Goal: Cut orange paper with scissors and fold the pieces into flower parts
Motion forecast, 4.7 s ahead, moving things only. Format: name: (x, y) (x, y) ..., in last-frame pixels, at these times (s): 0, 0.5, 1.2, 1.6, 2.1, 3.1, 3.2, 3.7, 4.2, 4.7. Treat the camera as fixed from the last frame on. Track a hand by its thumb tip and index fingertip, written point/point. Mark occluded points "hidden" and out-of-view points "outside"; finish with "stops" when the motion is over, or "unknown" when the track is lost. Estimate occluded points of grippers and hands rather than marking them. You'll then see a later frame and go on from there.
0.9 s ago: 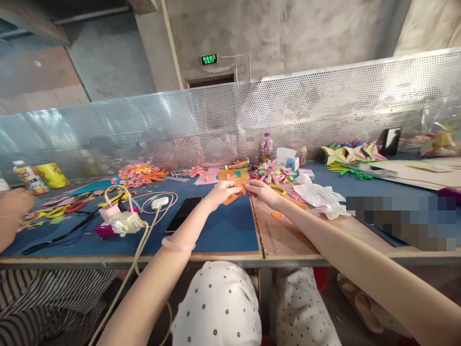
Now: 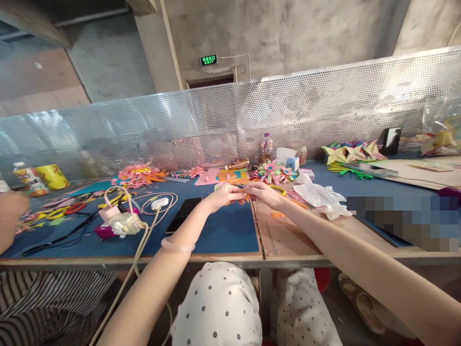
small folded orange paper petal: (245, 196) (242, 193) (212, 199) (212, 199) hidden hidden hidden hidden hidden hidden
orange paper square: (228, 200) (228, 200) (228, 200) (228, 200) (228, 197) (235, 183) (239, 186) (236, 184) stops
left hand: (247, 197)/(248, 199) (246, 195)/(246, 198) (217, 186)/(219, 191) unknown
right hand: (245, 189)/(246, 198) (246, 187)/(248, 195) (245, 186)/(246, 192) (236, 197)/(230, 194) (231, 204)/(229, 207) (241, 189)/(239, 192) (241, 188)/(240, 192) (245, 185)/(241, 181) (239, 191)/(238, 191) (240, 186)/(242, 189)

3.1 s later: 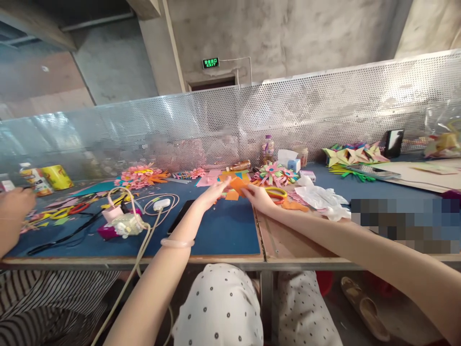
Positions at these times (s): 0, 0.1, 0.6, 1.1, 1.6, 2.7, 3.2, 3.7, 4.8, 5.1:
left hand: (233, 182)/(236, 186) (236, 183)/(237, 186) (236, 186)/(233, 185) (235, 188)/(237, 185) (238, 184)/(240, 181) (242, 190)/(243, 180) (242, 188)/(244, 182) (242, 188)/(244, 182) (238, 182)/(236, 177) (238, 183)/(236, 180)
right hand: (243, 190)/(241, 194) (242, 189)/(242, 194) (247, 187)/(243, 183) (241, 192)/(240, 192) (242, 188)/(244, 190) (244, 185)/(247, 189) (245, 184)/(248, 186) (246, 184)/(251, 179) (246, 185)/(247, 191) (246, 185)/(247, 191)

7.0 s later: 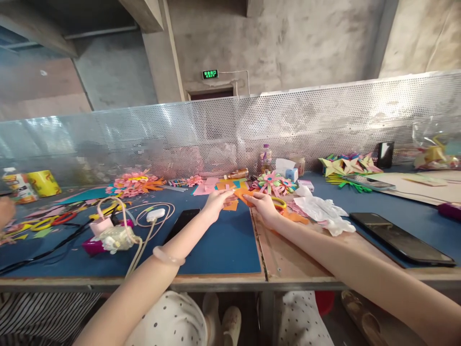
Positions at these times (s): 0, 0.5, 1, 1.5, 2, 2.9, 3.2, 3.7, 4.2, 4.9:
left hand: (234, 191)/(236, 191) (233, 190)/(232, 190) (233, 192)/(232, 193) (232, 193)/(232, 194) (235, 197)/(233, 196) (238, 201)/(237, 200) stops

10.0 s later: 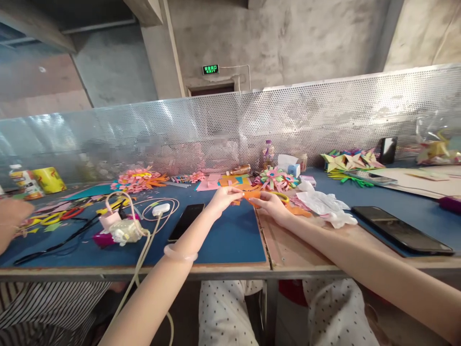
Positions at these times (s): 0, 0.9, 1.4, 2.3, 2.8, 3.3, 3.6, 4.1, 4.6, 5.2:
left hand: (244, 194)/(242, 194) (245, 195)/(244, 194) (246, 195)/(244, 194) (249, 199)/(247, 198) (249, 199)/(248, 198) (250, 201)/(248, 200) (250, 202)/(248, 202) (250, 205)/(249, 204) (248, 200)/(246, 198) (246, 196)/(243, 194)
right hand: (251, 198)/(248, 198) (252, 200)/(250, 201) (254, 197)/(251, 197) (252, 200)/(251, 202) (253, 200)/(250, 199) (250, 204)/(248, 205) (250, 206)/(247, 205) (248, 209)/(245, 208) (250, 205)/(249, 206) (252, 202)/(257, 208)

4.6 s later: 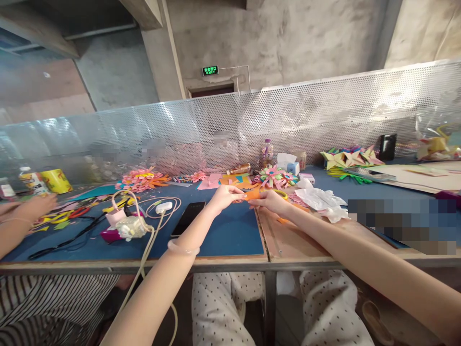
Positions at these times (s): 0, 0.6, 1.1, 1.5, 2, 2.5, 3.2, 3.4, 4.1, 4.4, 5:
orange paper square: (252, 195) (249, 190) (244, 191) (245, 191) (250, 196) (252, 198) (254, 208) (238, 181) (224, 174) (226, 175) (228, 175)
scissors with yellow and red handles: (279, 195) (279, 195) (267, 196) (268, 196) (257, 184) (247, 185) (252, 182) (257, 181) (253, 187) stops
left hand: (247, 197)/(245, 195) (245, 193)/(243, 191) (244, 193)/(242, 192) (245, 195)/(242, 191) (247, 198)/(247, 194) (249, 200)/(251, 195) (248, 206)/(250, 201) (237, 183)/(236, 179) (227, 175)/(224, 174) (230, 177)/(226, 174) (232, 177)/(228, 175)
right hand: (249, 202)/(248, 203) (251, 198)/(256, 204) (263, 192)/(264, 194) (265, 197)/(273, 198) (258, 190)/(263, 189) (256, 198)/(252, 189) (257, 199)/(255, 183) (260, 190)/(262, 183) (262, 199)/(265, 201) stops

